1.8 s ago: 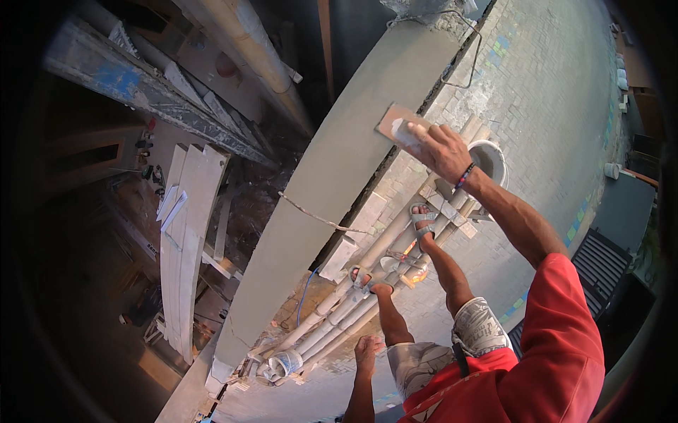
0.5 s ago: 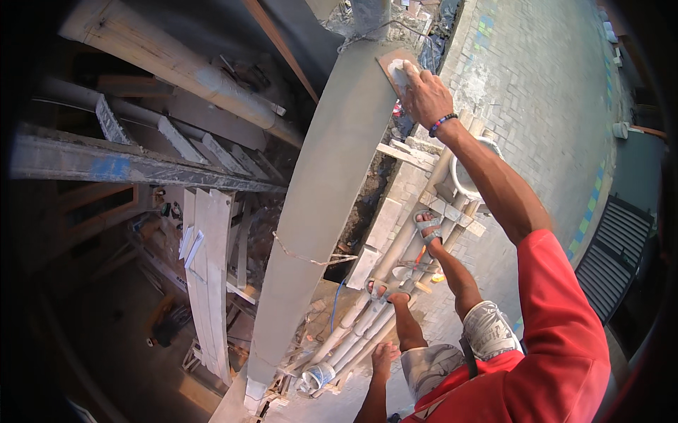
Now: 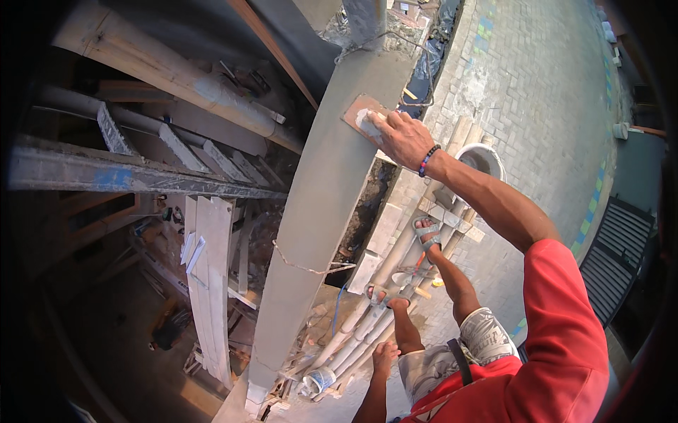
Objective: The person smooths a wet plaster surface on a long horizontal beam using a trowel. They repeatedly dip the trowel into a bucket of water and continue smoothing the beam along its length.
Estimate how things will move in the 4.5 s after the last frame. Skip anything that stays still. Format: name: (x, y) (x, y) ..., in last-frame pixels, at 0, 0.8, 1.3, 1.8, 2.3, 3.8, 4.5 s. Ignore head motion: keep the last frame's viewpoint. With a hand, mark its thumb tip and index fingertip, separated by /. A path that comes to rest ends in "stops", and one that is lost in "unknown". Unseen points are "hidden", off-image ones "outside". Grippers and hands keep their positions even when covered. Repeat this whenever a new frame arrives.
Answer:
rectangular wooden plastering trowel: (374, 125) (370, 117) (368, 79) (336, 125) (354, 148) (371, 101) (394, 135)
left hand: (389, 343)/(391, 343) (396, 339)/(400, 339) (400, 335)/(403, 335) (403, 330)/(406, 329) (402, 340)/(405, 340) (407, 335)/(405, 337) (404, 333)/(403, 334)
right hand: (383, 130)/(379, 106) (379, 123)/(368, 102) (369, 95)/(361, 71) (357, 138)/(341, 118) (368, 147)/(351, 130) (389, 108)/(374, 85) (399, 146)/(391, 120)

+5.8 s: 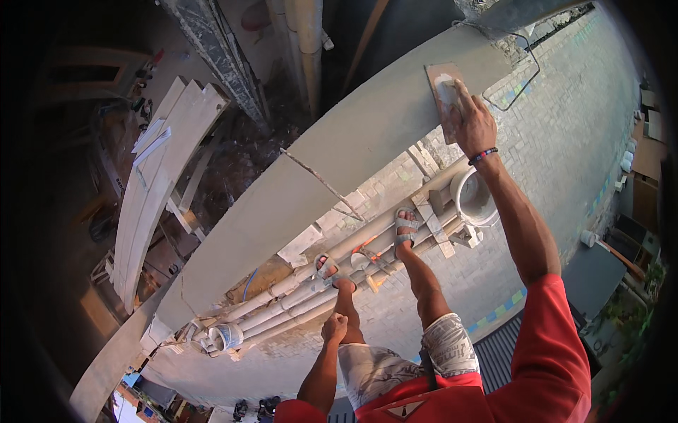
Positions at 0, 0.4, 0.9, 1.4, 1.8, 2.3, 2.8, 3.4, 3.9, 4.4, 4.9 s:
rectangular wooden plastering trowel: (449, 102) (454, 117) (454, 102) (409, 146) (444, 139) (455, 104) (421, 154) (409, 138) (460, 134) (465, 84) (393, 109)
right hand: (451, 112)/(452, 84) (453, 129)/(455, 101) (456, 117)/(458, 90) (431, 150)/(428, 126) (451, 145)/(454, 118) (456, 121)/(456, 95) (433, 162)/(431, 137) (423, 160)/(420, 132) (467, 144)/(467, 117) (469, 93)/(470, 67) (416, 119)/(408, 92)

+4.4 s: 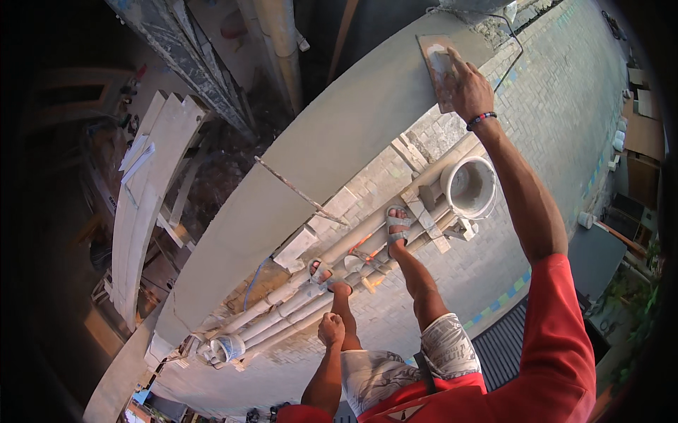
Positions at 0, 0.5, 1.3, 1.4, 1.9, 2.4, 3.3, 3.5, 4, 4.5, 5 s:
rectangular wooden plastering trowel: (442, 72) (366, 106) (403, 102) (396, 60) (415, 91) (420, 42) (442, 81) (377, 80) (416, 65) (356, 104) (338, 137)
right hand: (446, 82)/(446, 54) (392, 114)/(380, 87) (421, 97)/(409, 71) (410, 60)/(397, 37) (425, 91)/(417, 64) (426, 42)/(419, 20) (449, 86)/(449, 58) (397, 86)/(383, 58) (431, 69)/(422, 43) (378, 109)/(357, 83) (355, 145)/(336, 119)

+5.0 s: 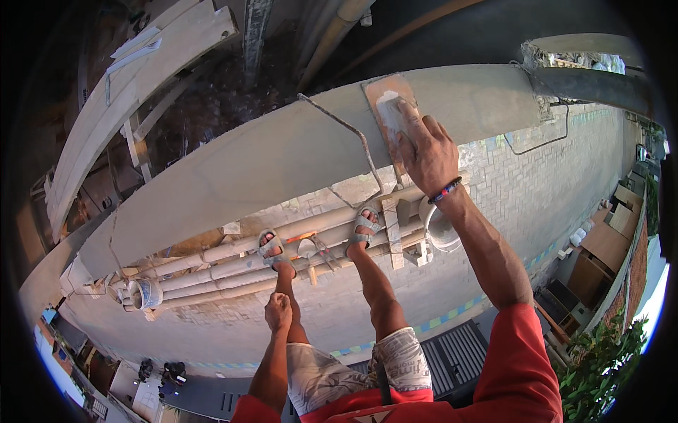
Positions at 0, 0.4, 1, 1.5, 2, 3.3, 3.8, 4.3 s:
rectangular wooden plastering trowel: (396, 121) (461, 91) (440, 99) (492, 112) (457, 140) (469, 153) (461, 127) (430, 137)
right hand: (407, 137)/(407, 104) (466, 99)/(475, 74) (447, 107)/(456, 81) (498, 120)/(508, 100) (461, 159)/(467, 133) (468, 168)/(479, 148) (467, 140)/(477, 115) (436, 153)/(441, 127)

